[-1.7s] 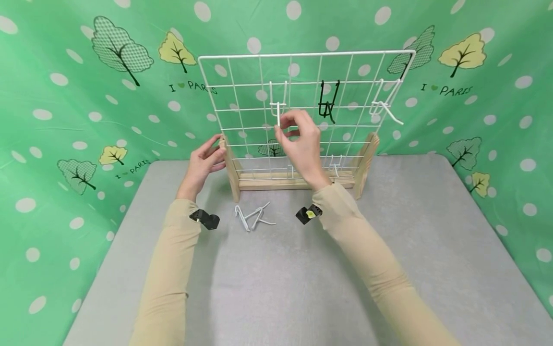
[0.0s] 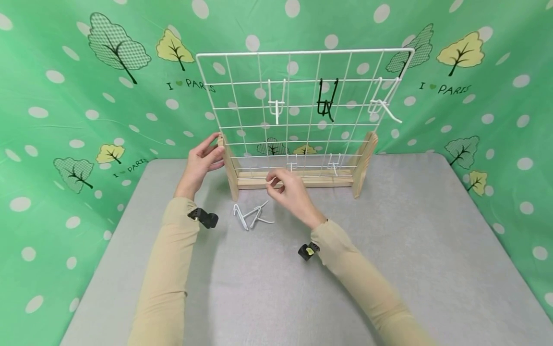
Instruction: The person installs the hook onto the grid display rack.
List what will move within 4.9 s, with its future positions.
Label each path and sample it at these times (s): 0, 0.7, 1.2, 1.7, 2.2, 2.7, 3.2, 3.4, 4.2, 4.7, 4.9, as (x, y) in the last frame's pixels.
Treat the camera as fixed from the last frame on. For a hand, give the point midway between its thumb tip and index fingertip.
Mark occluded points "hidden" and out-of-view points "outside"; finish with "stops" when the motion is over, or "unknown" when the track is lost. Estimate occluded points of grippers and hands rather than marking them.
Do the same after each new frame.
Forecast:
short white wire hook: (258, 218) (258, 218) (258, 218) (258, 218) (257, 218) (262, 218) (265, 216) (266, 213) (268, 204) (267, 198) (266, 193)
right hand: (264, 184) (263, 202) (259, 217) (258, 221) (260, 221) (265, 216) (267, 210) (269, 208) (273, 199) (273, 193) (272, 187)

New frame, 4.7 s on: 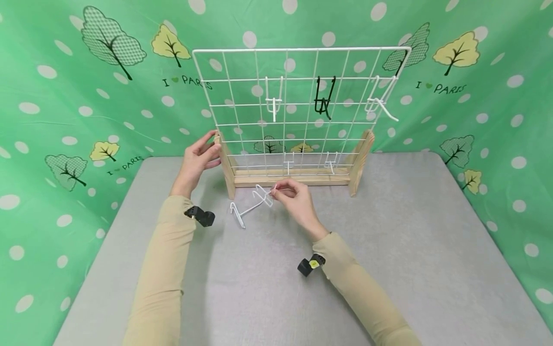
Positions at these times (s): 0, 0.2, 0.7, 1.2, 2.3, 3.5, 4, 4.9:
short white wire hook: (264, 196) (263, 191) (263, 183) (264, 178) (262, 168) (262, 163) (258, 159) (256, 159)
right hand: (270, 191) (269, 186) (269, 179) (270, 175) (269, 167) (267, 162) (262, 159) (254, 162)

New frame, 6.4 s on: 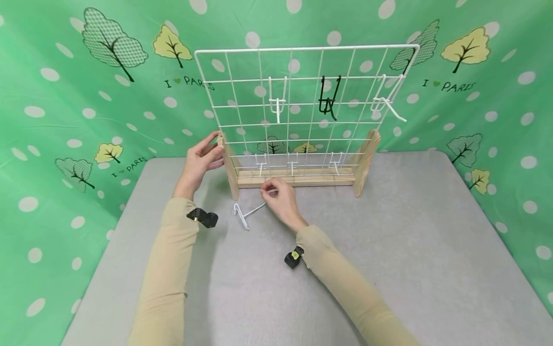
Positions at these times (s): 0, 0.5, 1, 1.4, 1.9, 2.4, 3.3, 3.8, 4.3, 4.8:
right hand: (258, 190) (252, 201) (251, 211) (258, 203) (263, 205) (264, 208) (259, 207) (249, 207) (242, 206) (245, 198)

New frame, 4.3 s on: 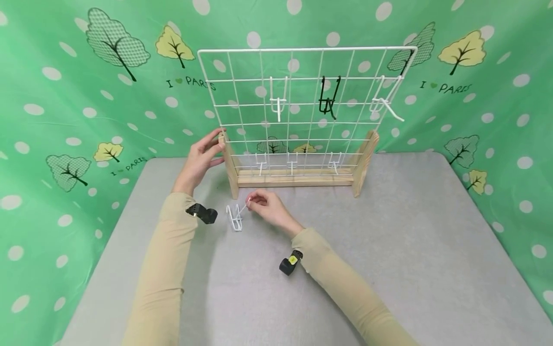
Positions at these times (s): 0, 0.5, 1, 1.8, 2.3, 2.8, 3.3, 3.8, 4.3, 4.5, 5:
long white wire hook: (237, 215) (241, 209) (247, 200) (253, 184) (252, 171) (249, 161) (248, 145) (248, 130) (241, 114) (236, 108) (226, 103)
right hand: (243, 205) (246, 197) (253, 189) (265, 174) (267, 160) (265, 147) (265, 131) (264, 117) (254, 101) (248, 95) (233, 87)

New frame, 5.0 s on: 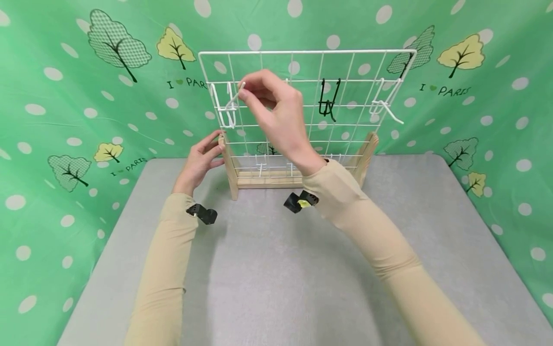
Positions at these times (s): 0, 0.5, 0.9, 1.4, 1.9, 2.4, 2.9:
long white wire hook: (226, 105) (222, 94) (223, 93) (221, 94) (224, 101) stops
right hand: (234, 88) (227, 76) (222, 75) (217, 80) (216, 92) (218, 94) (240, 109)

